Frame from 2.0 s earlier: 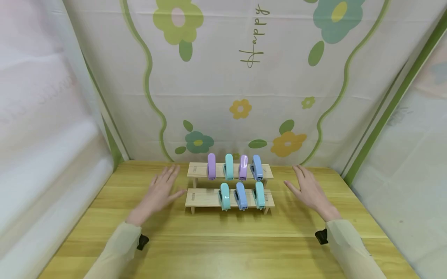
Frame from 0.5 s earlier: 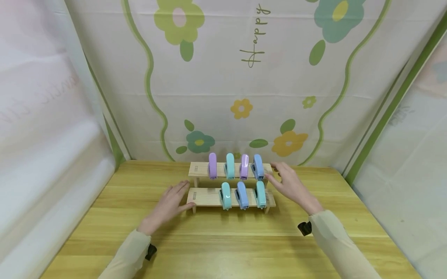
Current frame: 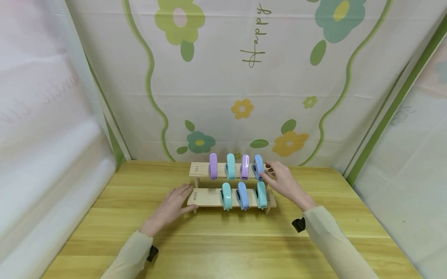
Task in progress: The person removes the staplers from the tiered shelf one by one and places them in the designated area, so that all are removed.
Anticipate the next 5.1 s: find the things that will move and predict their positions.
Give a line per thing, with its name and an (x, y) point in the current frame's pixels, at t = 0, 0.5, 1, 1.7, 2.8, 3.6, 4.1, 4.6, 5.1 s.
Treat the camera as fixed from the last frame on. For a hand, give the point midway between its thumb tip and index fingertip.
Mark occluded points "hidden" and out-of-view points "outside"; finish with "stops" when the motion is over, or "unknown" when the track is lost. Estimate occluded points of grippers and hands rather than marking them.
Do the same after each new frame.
blue stapler: (258, 167) (259, 167) (259, 166) (260, 166) (279, 167) (291, 178) (292, 183) (291, 186) (290, 187)
right hand: (263, 169) (259, 173) (258, 174) (261, 172) (281, 173) (294, 184) (295, 188) (295, 191) (293, 192)

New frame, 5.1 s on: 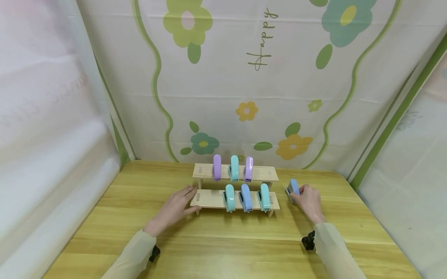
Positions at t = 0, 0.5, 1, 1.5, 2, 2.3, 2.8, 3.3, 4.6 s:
right hand: (297, 196) (296, 197) (295, 199) (295, 199) (299, 190) (295, 182) (280, 174) (261, 173) (250, 175)

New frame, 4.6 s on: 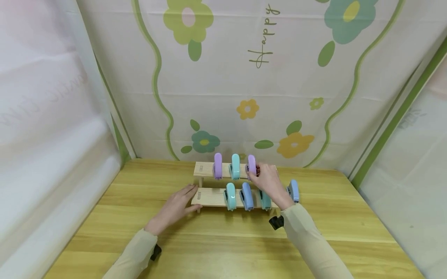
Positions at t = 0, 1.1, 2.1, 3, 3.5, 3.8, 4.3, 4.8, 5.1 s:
purple stapler: (251, 166) (253, 166) (281, 165) (306, 175) (312, 180) (313, 183) (314, 185) (313, 188) (312, 190)
right hand: (251, 173) (253, 171) (281, 170) (308, 180) (314, 186) (315, 188) (317, 192) (317, 195) (317, 196)

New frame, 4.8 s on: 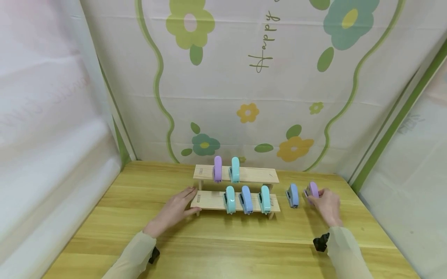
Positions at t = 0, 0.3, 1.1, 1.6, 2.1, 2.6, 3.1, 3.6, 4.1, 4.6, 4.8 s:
right hand: (316, 199) (317, 200) (316, 201) (315, 202) (315, 202) (317, 195) (306, 184) (289, 177) (269, 175) (251, 176) (245, 176)

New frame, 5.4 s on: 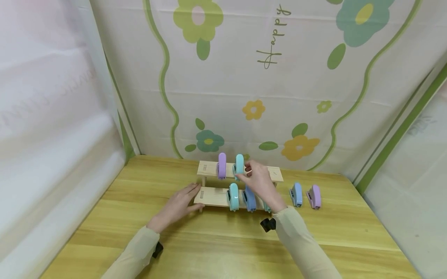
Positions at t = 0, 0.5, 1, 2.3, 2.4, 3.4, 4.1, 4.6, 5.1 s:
mint green stapler: (239, 167) (239, 166) (239, 166) (262, 164) (269, 164) (308, 173) (327, 184) (333, 188) (336, 191)
right hand: (240, 172) (237, 174) (238, 174) (265, 171) (271, 170) (311, 180) (330, 190) (336, 193) (340, 197)

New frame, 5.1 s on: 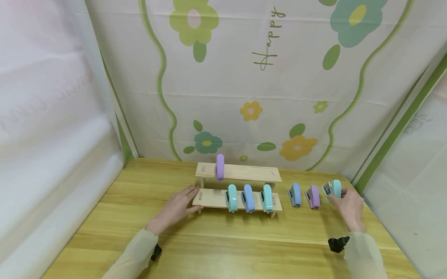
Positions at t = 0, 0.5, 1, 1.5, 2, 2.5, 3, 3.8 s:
mint green stapler: (334, 191) (334, 194) (332, 197) stops
right hand: (338, 197) (339, 200) (338, 202) (338, 204) (338, 204) (338, 203) (341, 192) (308, 178)

